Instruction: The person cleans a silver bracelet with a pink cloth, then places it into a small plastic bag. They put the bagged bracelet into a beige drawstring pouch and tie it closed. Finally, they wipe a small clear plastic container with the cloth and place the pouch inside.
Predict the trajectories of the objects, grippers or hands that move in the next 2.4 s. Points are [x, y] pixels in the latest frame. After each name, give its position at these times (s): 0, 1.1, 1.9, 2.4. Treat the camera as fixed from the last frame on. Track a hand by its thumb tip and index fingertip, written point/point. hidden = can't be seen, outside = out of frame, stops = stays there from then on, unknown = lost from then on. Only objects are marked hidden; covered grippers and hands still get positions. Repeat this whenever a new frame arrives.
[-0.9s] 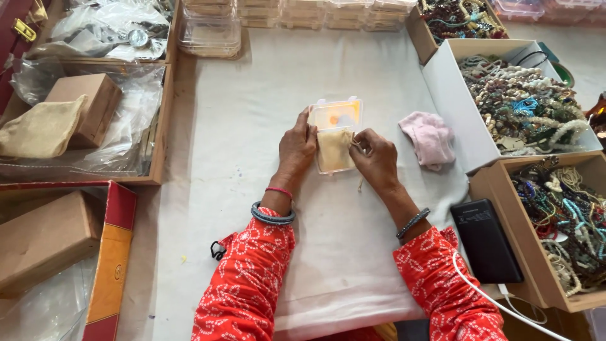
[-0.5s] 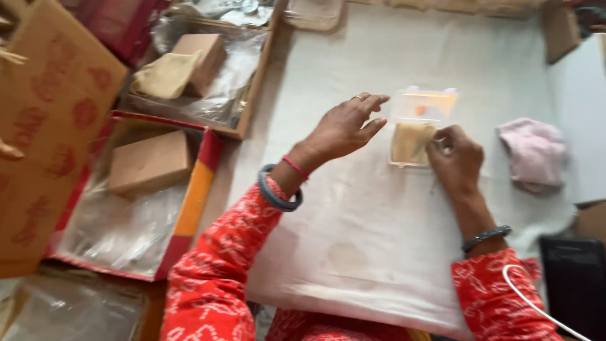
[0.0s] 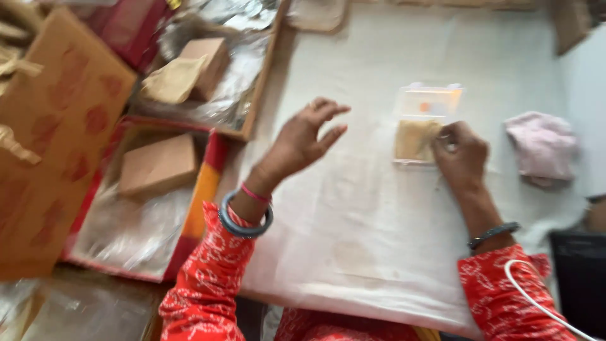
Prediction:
left hand: [346, 126]/[348, 109] [411, 167]/[405, 114] [413, 172]/[418, 147] [410, 163]/[416, 147]
right hand: [434, 136]/[442, 133] [441, 127]/[450, 123] [439, 142]/[440, 134] [430, 160]/[434, 147]

